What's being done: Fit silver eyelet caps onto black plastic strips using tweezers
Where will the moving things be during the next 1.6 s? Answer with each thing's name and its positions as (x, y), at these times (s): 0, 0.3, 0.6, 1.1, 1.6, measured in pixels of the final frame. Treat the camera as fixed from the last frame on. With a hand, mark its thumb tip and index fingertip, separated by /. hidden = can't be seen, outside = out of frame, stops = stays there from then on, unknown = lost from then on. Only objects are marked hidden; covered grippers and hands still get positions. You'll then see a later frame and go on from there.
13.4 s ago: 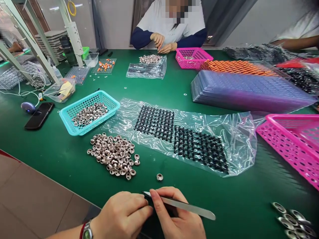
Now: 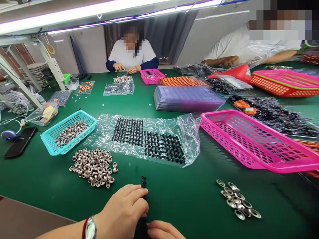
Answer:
metal tweezers: hidden hidden (200, 204) (197, 207) (199, 211)
black plastic strip: (144, 196) (146, 191) (150, 199) (154, 200) (155, 200)
left hand: (139, 209)/(147, 218) (143, 230)/(150, 233) (136, 220)/(141, 232) (150, 229)/(150, 233) (153, 231)/(152, 231)

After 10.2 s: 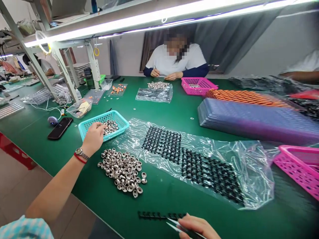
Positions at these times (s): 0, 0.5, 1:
left hand: (103, 129)/(110, 127) (140, 165)/(140, 170) outside

